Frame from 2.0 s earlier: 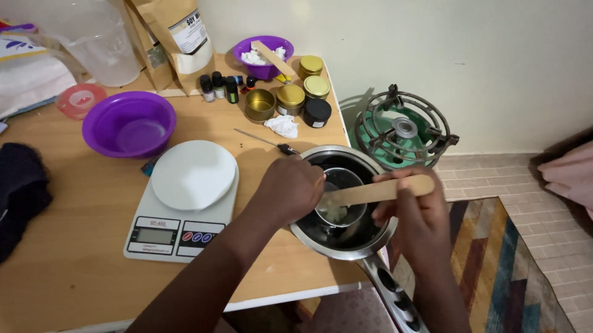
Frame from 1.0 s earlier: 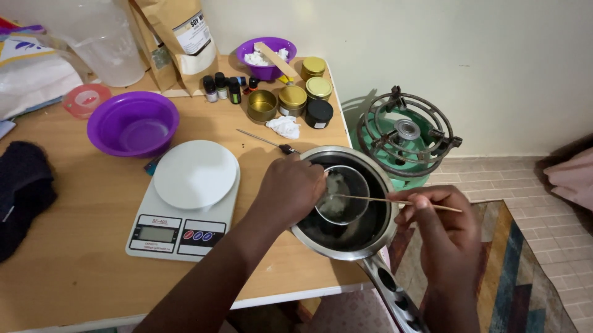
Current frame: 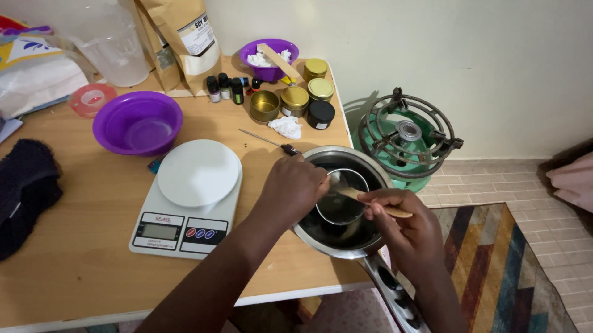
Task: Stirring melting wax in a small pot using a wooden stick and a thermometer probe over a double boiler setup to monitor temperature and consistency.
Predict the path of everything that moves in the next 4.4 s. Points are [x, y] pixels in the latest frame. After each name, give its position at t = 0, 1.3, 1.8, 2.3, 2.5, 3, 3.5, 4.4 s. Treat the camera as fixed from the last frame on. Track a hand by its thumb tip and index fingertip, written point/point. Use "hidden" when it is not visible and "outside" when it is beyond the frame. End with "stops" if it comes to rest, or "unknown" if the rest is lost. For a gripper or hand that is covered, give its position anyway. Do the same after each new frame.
wooden stirring stick: [372, 201] [418, 202] [381, 208] [383, 207] [402, 201] [383, 200] [397, 194] [385, 212]
right hand: [373, 210]/[372, 204] [445, 207]/[442, 205] [395, 204]/[385, 196] [389, 215]/[374, 206] [420, 206]/[418, 192] [391, 202]/[389, 198] [416, 200]/[412, 195] [395, 209]/[389, 211]

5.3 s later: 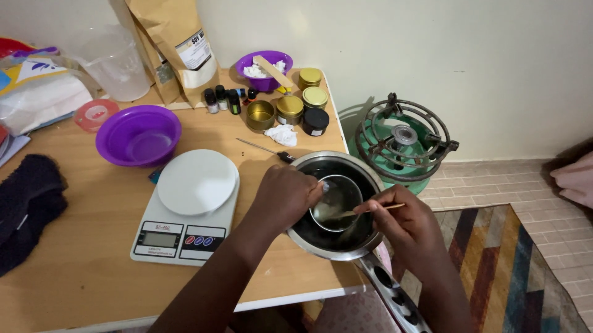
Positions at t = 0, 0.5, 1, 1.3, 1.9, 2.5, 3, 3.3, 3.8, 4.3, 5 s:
wooden stirring stick: [371, 210] [366, 196] [370, 208] [375, 206] [394, 191] [360, 201] [364, 196] [363, 206] [359, 203] [371, 200] [409, 205]
right hand: [374, 207]/[370, 212] [367, 195]/[366, 194] [376, 199]/[371, 204] [375, 202]/[374, 204] [432, 170]/[426, 177] [369, 194]/[365, 196] [367, 201]/[369, 197] [372, 202]/[372, 203] [372, 195]/[363, 193] [382, 200]/[375, 192] [457, 187]/[447, 189]

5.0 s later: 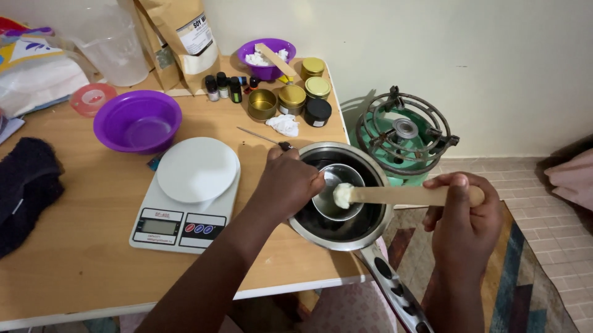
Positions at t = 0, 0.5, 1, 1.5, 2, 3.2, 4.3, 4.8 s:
wooden stirring stick: [412, 195] [425, 203] [409, 201] [387, 190] [388, 196] [451, 207] [417, 181] [451, 188]
right hand: [461, 178]/[451, 179] [486, 188]/[475, 188] [451, 186]/[451, 183] [421, 167]/[428, 166] [405, 183]/[402, 174] [489, 196]/[492, 185] [458, 161]/[456, 163] [489, 171]/[496, 176]

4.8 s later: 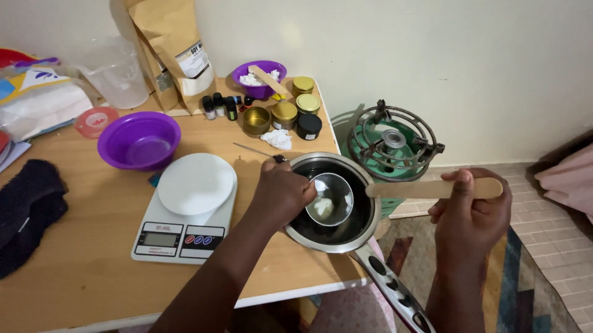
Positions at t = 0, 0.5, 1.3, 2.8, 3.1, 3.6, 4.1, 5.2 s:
wooden stirring stick: [434, 190] [395, 196] [374, 191] [370, 198] [377, 205] [360, 194] [359, 203] [356, 191]
right hand: [465, 172]/[473, 176] [415, 197]/[409, 190] [397, 181]/[394, 178] [385, 197]/[380, 199] [397, 194]/[394, 201] [364, 195]/[367, 196] [360, 202]/[362, 204] [355, 190]/[353, 191]

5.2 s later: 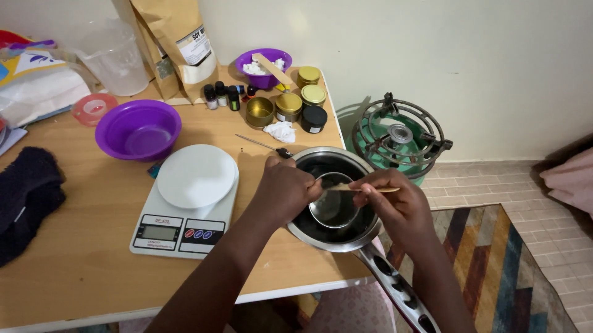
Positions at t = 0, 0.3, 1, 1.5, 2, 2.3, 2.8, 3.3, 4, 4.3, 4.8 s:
wooden stirring stick: [363, 189] [372, 194] [371, 202] [385, 196] [372, 202] [388, 197] [366, 199] [363, 188] [366, 187] [373, 199] [387, 223]
right hand: [362, 188]/[359, 189] [370, 189]/[372, 193] [383, 199]/[383, 200] [407, 187]/[406, 193] [385, 193]/[388, 199] [409, 180]/[408, 184] [372, 183]/[368, 167] [373, 184]/[372, 182] [374, 183]/[387, 159] [392, 196]/[394, 188] [405, 236]/[416, 227]

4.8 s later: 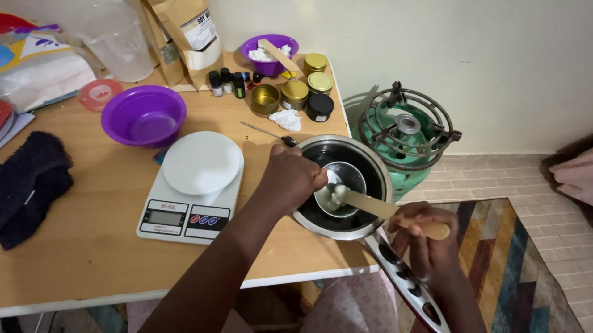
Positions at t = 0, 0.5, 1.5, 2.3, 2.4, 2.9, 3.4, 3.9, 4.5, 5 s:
wooden stirring stick: [393, 213] [418, 224] [410, 186] [408, 183] [400, 186] [395, 182] [375, 183] [374, 189] [393, 180] [362, 186]
right hand: [410, 226]/[422, 217] [441, 237]/[455, 230] [455, 168]/[458, 172] [435, 183]/[443, 171] [420, 188]/[424, 174] [416, 174]/[422, 163] [391, 182]/[380, 176] [390, 182]/[377, 175] [422, 175]/[408, 169] [379, 188]/[369, 182]

